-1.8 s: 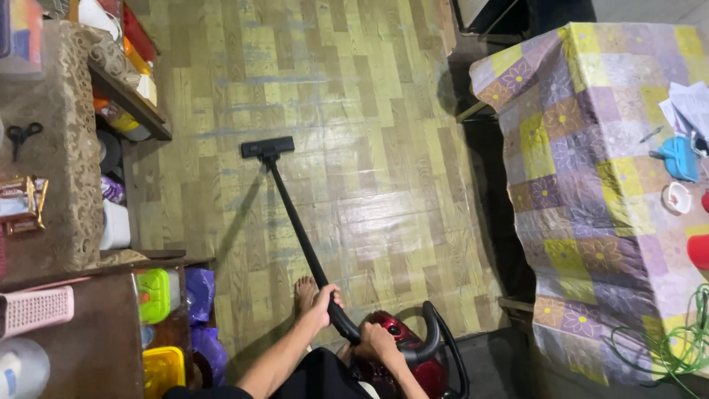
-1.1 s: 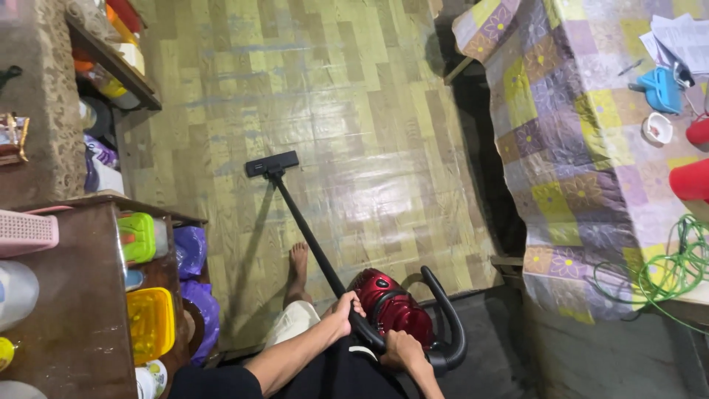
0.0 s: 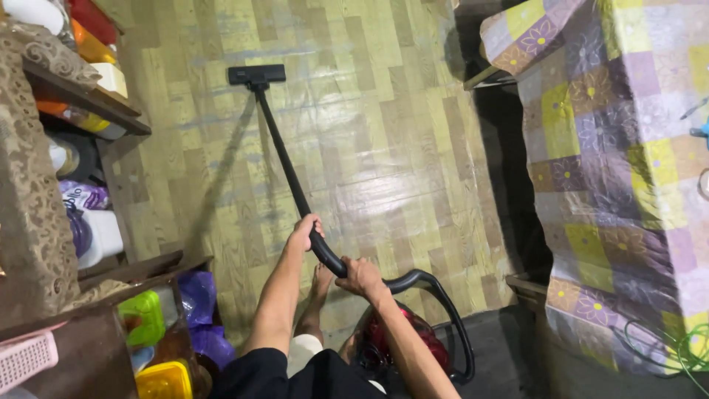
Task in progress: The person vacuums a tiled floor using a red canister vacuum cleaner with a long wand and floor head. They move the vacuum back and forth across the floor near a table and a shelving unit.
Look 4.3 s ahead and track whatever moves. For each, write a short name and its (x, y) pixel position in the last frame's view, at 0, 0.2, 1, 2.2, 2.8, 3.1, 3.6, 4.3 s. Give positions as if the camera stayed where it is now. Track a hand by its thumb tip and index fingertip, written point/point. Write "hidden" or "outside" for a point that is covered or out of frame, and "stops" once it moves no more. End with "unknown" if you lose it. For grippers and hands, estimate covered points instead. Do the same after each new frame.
black vacuum wand with floor head and hose: (286, 164) (285, 155) (346, 293) (304, 162) (314, 189) (334, 240) (362, 305) (328, 204)
left hand: (322, 221)/(320, 221) (322, 217)/(319, 216) (386, 348)/(381, 350) (336, 229)/(333, 229) (351, 259)/(344, 261) (372, 307)/(364, 311) (402, 361)/(395, 362) (354, 273)/(351, 275)
right hand: (334, 281)/(343, 266) (334, 273)/(346, 268) outside (347, 290)/(361, 283) (363, 325)/(378, 312) (394, 381)/(408, 365) outside (368, 344)/(378, 330)

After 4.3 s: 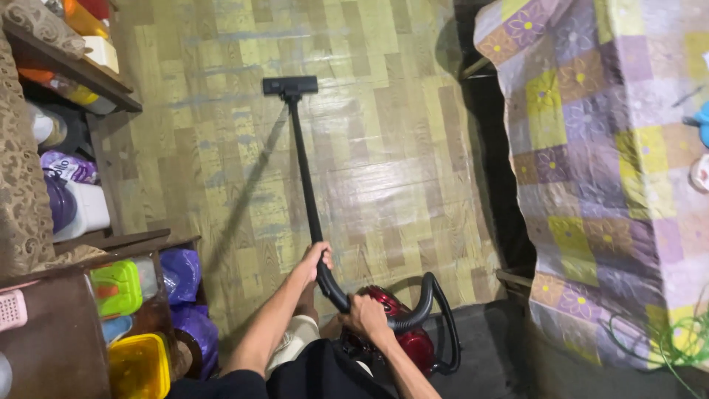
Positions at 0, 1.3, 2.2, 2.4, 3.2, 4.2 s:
black vacuum wand with floor head and hose: (306, 177) (331, 235) (322, 205) (313, 166) (312, 119) (348, 265)
left hand: (331, 249)/(328, 250) (364, 308)/(356, 311) (354, 280)/(344, 280) (345, 238)/(337, 239) (343, 186)/(336, 185) (379, 329)/(370, 333)
right hand: (339, 316)/(351, 304) (377, 382)/(389, 368) (360, 349)/(371, 334) (344, 297)/(357, 288) (337, 234)/(354, 229) outside/(398, 394)

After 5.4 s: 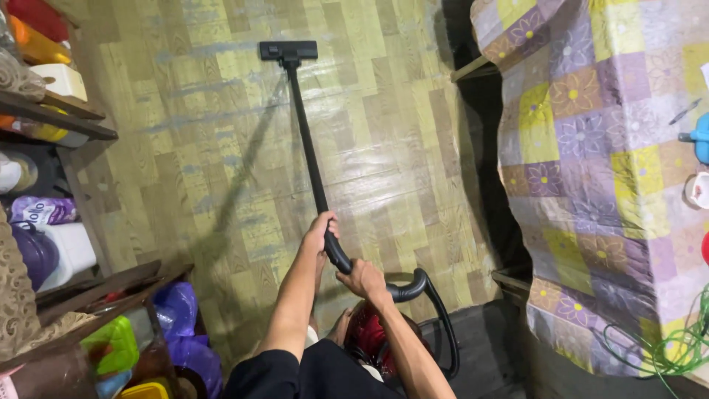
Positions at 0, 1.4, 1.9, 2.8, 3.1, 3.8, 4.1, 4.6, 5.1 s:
black vacuum wand with floor head and hose: (308, 147) (353, 292) (323, 201) (319, 181) (333, 228) (364, 293) (355, 257) (340, 161) (334, 129)
left hand: (339, 218)/(333, 219) (382, 359)/(373, 363) (349, 274)/(337, 278) (346, 254)/(340, 259) (363, 301)/(353, 305) (391, 354)/(381, 357) (378, 315)/(368, 318) (360, 227)/(353, 229) (354, 203)/(348, 204)
right hand: (334, 273)/(351, 271) outside (345, 335)/(364, 330) (343, 317)/(364, 310) (365, 369)/(381, 356) outside (382, 387)/(396, 372) (359, 284)/(374, 279) (351, 254)/(366, 255)

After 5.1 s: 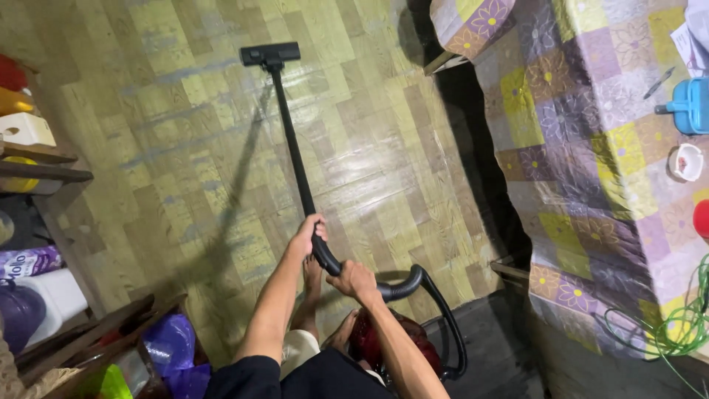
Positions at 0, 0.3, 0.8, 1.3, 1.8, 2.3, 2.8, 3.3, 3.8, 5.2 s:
black vacuum wand with floor head and hose: (294, 150) (309, 191) (349, 278) (354, 284) (319, 197) (303, 132) (332, 199) (367, 278) (359, 260) (331, 187)
left hand: (327, 220)/(320, 222) (345, 262)/(337, 264) (387, 341)/(379, 346) (391, 347)/(382, 353) (353, 264)/(346, 269) (339, 201)/(333, 202) (371, 264)/(365, 267) (414, 348)/(406, 352) (398, 332)/(392, 337) (365, 257)/(358, 259)
right hand: (324, 277)/(342, 274) (349, 324)/(365, 317) outside outside (359, 331)/(374, 325) (339, 253)/(357, 254) (379, 327)/(396, 318) outside outside/(424, 394) (371, 318)/(384, 311)

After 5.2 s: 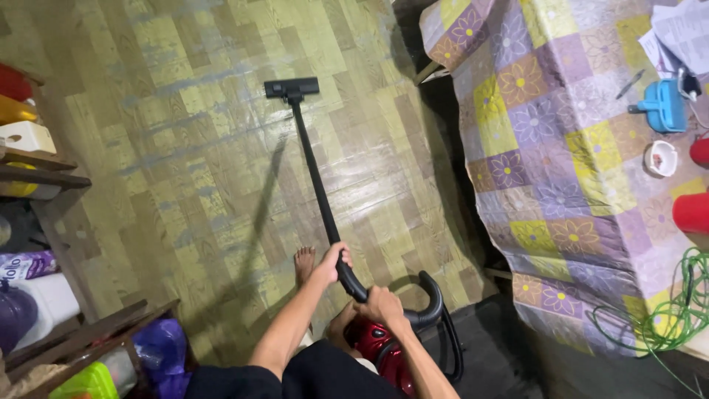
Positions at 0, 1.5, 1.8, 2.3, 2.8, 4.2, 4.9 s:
black vacuum wand with floor head and hose: (317, 181) (300, 143) (300, 117) (318, 173) (366, 258) (322, 112) (337, 154)
left hand: (351, 249)/(344, 250) (322, 215)/(316, 216) (325, 186)/(319, 186) (350, 243)/(339, 246) (409, 325)/(400, 330) (349, 176)/(340, 177) (371, 210)/(368, 214)
right hand: (355, 306)/(369, 301) (311, 264)/(333, 271) (314, 232)/(335, 237) (352, 300)/(368, 297) (428, 397)/(445, 385) (347, 224)/(360, 225) (373, 263)/(385, 254)

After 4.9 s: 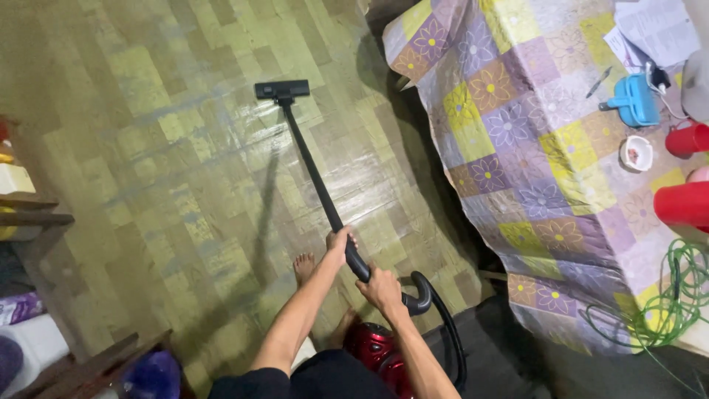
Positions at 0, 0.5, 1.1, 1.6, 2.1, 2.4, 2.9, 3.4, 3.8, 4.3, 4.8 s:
black vacuum wand with floor head and hose: (314, 174) (351, 263) (323, 228) (294, 151) (301, 166) (318, 208) (367, 287) (354, 258) (321, 193) (308, 148) (340, 205)
left hand: (353, 227)/(351, 230) (390, 326)/(387, 329) (351, 300)/(350, 300) (317, 219)/(318, 222) (326, 237)/(324, 239) (345, 278)/(344, 279) (408, 351)/(400, 352) (387, 328)/(382, 329) (347, 264)/(344, 265) (336, 215)/(335, 216) (374, 272)/(370, 275)
right hand: (356, 282)/(368, 270) (399, 387)/(409, 372) (353, 354)/(365, 342) (313, 263)/(328, 261) (325, 286)/(339, 279) (349, 331)/(360, 322) outside (397, 387)/(406, 372) (350, 314)/(360, 308) (335, 258)/(351, 255) (378, 322)/(391, 313)

